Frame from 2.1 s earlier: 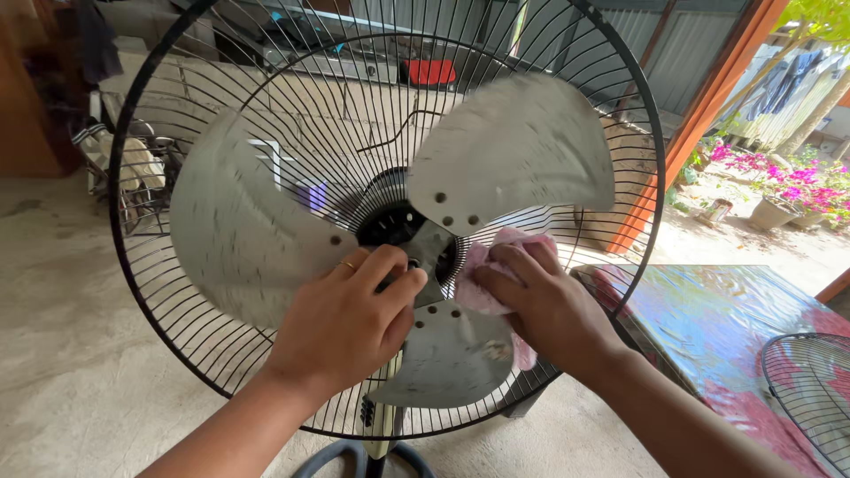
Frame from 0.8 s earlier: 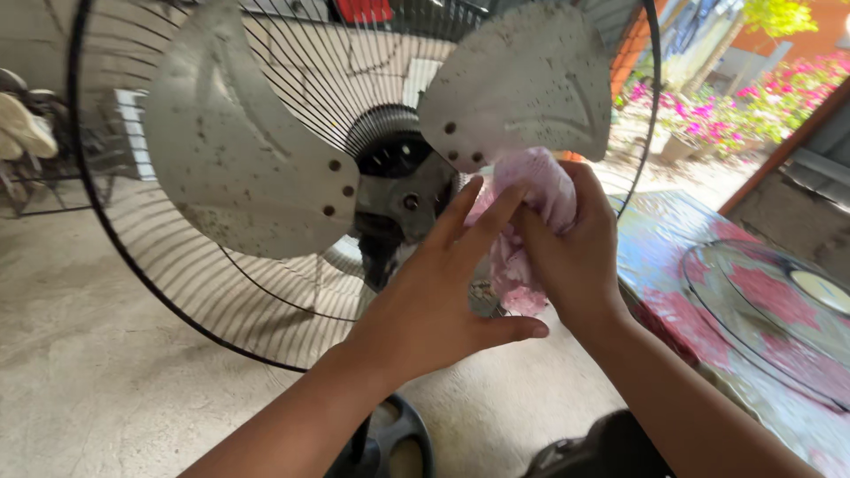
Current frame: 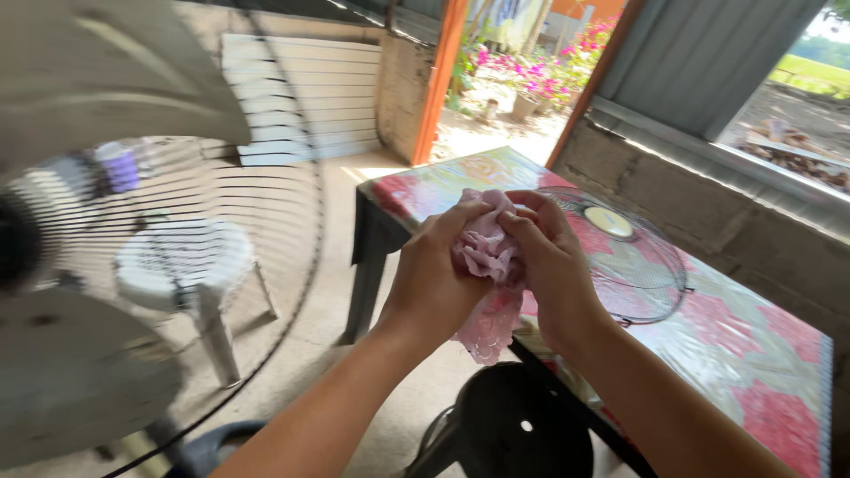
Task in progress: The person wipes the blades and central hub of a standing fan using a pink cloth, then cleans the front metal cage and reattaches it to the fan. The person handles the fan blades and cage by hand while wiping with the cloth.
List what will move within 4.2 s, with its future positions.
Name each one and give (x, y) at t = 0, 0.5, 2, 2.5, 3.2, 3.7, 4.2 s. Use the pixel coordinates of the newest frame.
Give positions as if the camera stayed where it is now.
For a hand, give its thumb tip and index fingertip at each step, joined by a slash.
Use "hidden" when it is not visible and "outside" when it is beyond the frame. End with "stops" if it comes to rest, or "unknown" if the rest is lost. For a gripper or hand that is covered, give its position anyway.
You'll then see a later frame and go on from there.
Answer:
pink cloth: (489, 259) (605, 244) (697, 300) stops
black wire front fan cage: (611, 252) (611, 252) (611, 252) (595, 226) (588, 230) (585, 237) (568, 263)
left hand: (505, 271)/(487, 204) (611, 211)/(609, 196) (621, 241)/(614, 233) (557, 213)/(512, 201) (537, 215)/(496, 225) (531, 212)/(500, 228) (494, 243)/(468, 248)
right hand: (508, 215)/(501, 201) (637, 203)/(601, 210) (666, 282)/(669, 273) (616, 264)/(636, 233) (614, 266)/(642, 232) (624, 248)/(646, 240) (677, 317)/(698, 294)

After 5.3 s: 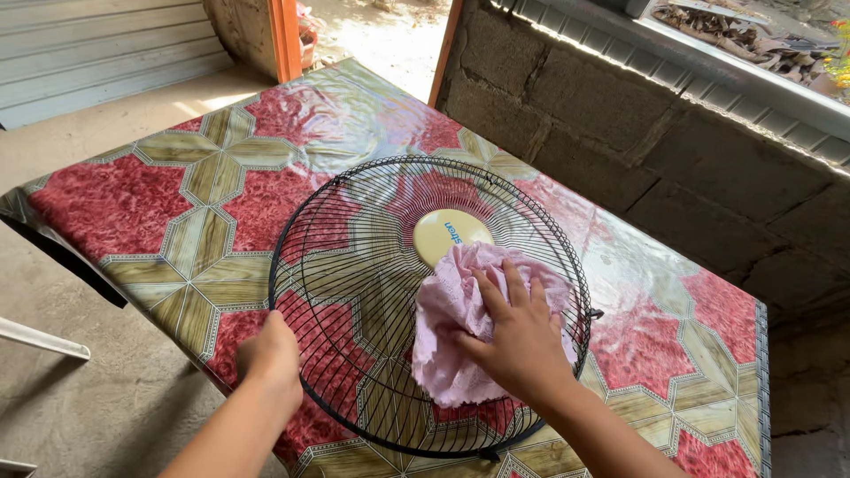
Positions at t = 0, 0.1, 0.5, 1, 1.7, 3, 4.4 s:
pink cloth: (471, 319) (471, 315) (431, 330) (374, 297) (382, 279) (403, 282) hidden
black wire front fan cage: (428, 299) (425, 297) (429, 286) (444, 276) (446, 281) (436, 290) (627, 224)
left hand: (274, 318)/(289, 340) (264, 305)/(278, 326) (253, 255)/(286, 255) (275, 225)/(315, 226) (281, 224)/(322, 236) (279, 236)/(305, 254) (519, 20)/(578, 50)
right hand: (443, 340)/(475, 265) (447, 334)/(476, 261) (406, 361)/(416, 276) (361, 343)/(356, 248) (354, 274)/(395, 224) (403, 287)/(412, 222) (562, 120)/outside

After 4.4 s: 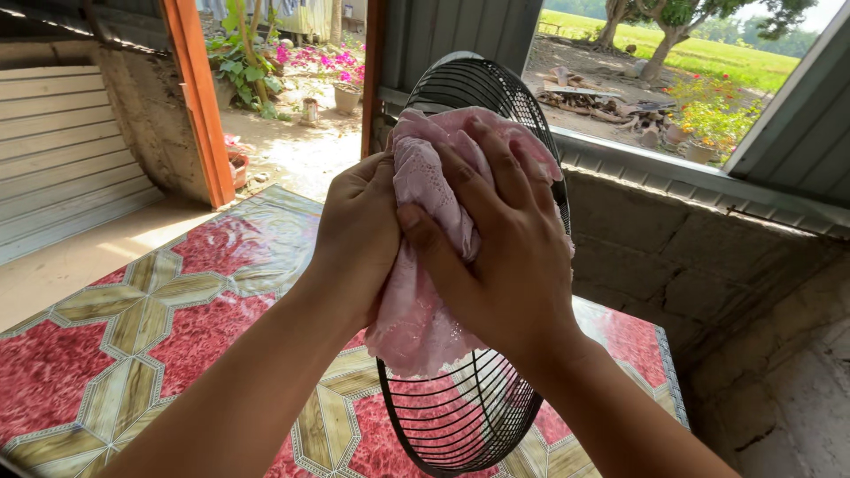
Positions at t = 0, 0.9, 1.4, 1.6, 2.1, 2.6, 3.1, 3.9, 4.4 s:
pink cloth: (438, 232) (562, 146) (600, 128) (672, 94) (583, 160) (607, 276) (605, 180) (626, 200) (550, 179)
black wire front fan cage: (475, 272) (531, 287) (553, 276) (578, 271) (555, 268) (535, 251) (562, 245) (584, 240) (519, 219)
left hand: (394, 151)/(436, 164) (491, 123)/(501, 191) (537, 119)/(542, 185) (569, 128)/(562, 192) (531, 100)/(525, 178) (495, 112)/(499, 144) (516, 85)/(521, 105) (491, 68)/(509, 83) (470, 29)/(396, 129)
right hand: (423, 214)/(450, 140) (561, 112)/(584, 70) (616, 99)/(622, 64) (685, 49)/(658, 55) (600, 145)/(621, 93) (611, 279)/(651, 223) (587, 169)/(644, 100) (591, 187)/(638, 111) (498, 186)/(536, 85)

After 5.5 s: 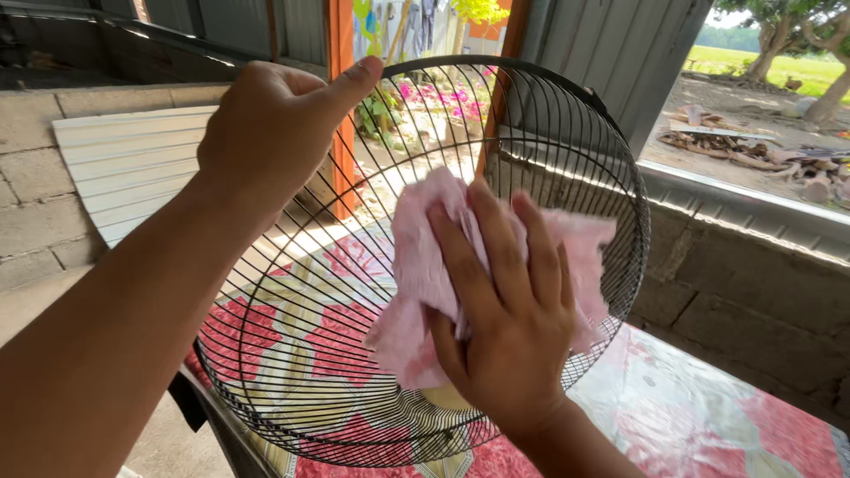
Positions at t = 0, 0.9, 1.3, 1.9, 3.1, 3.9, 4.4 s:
pink cloth: (458, 272) (521, 238) (493, 213) (720, 252) (688, 263) (465, 215) (316, 183)
black wire front fan cage: (422, 263) (398, 271) (398, 263) (599, 309) (654, 319) (452, 315) (334, 287)
left hand: (378, 70)/(307, 148) (381, 95)/(320, 160) (339, 84)/(317, 139) (549, 125)/(519, 179) (615, 145)/(588, 192) (378, 133)/(353, 195) (229, 110)/(227, 175)
right hand: (432, 285)/(442, 200) (523, 216)/(568, 166) (486, 203)/(514, 135) (714, 237)/(774, 180) (683, 245)/(726, 184) (438, 181)/(459, 127) (283, 157)/(291, 102)

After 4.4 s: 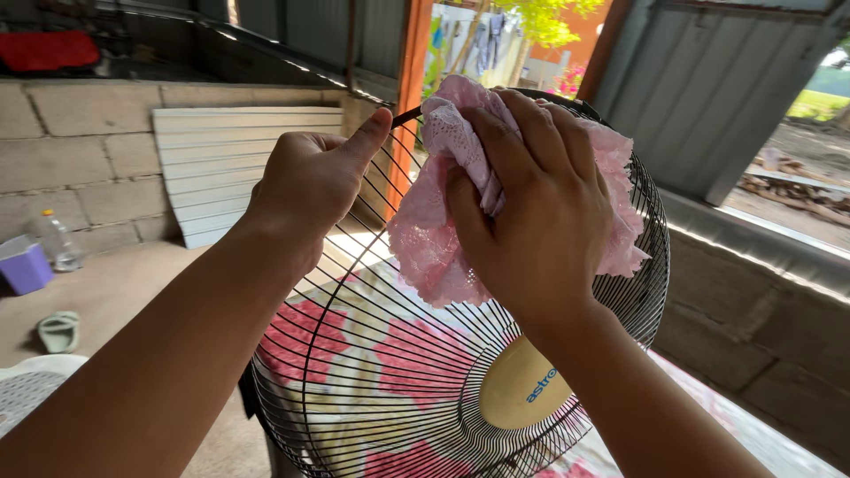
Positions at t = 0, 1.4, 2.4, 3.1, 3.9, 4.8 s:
pink cloth: (485, 193) (465, 313) outside hidden hidden hidden
black wire front fan cage: (458, 292) (396, 291) outside hidden hidden outside
left hand: (388, 113)/(366, 174) (331, 133)/(322, 187) outside unknown
right hand: (456, 165)/(476, 112) (462, 308)/(480, 239) unknown

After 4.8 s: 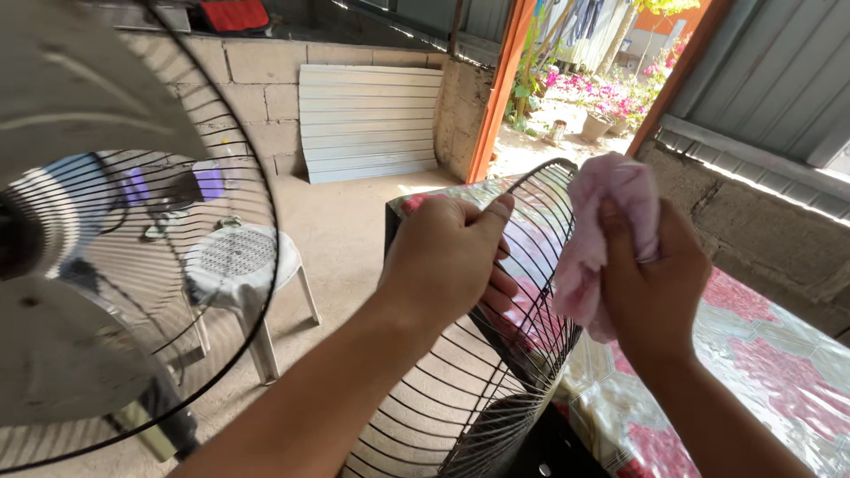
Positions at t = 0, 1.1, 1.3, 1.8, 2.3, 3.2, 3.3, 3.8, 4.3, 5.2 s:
pink cloth: (604, 239) (767, 226) (786, 224) (689, 342) (632, 386) (632, 386) (632, 386) (632, 386) hidden hidden
black wire front fan cage: (485, 339) (610, 216) (619, 217) (611, 212) (589, 225) (401, 326) (354, 352) (263, 416) (40, 444) outside
left hand: (513, 191)/(507, 251) (677, 38)/(635, 109) (684, 43)/(642, 112) (635, 50)/(609, 117) (613, 68)/(587, 133) (391, 134)/(391, 210) (345, 162)/(341, 243) outside outside outside
right hand: (610, 212)/(616, 204) (748, 224)/(741, 222) (768, 218)/(763, 219) (695, 311)/(705, 320) (638, 360)/(644, 353) (572, 271)/(538, 283) (558, 270)/(528, 283) (505, 290)/(482, 299) (411, 223)/(404, 247) (331, 189)/(332, 231)

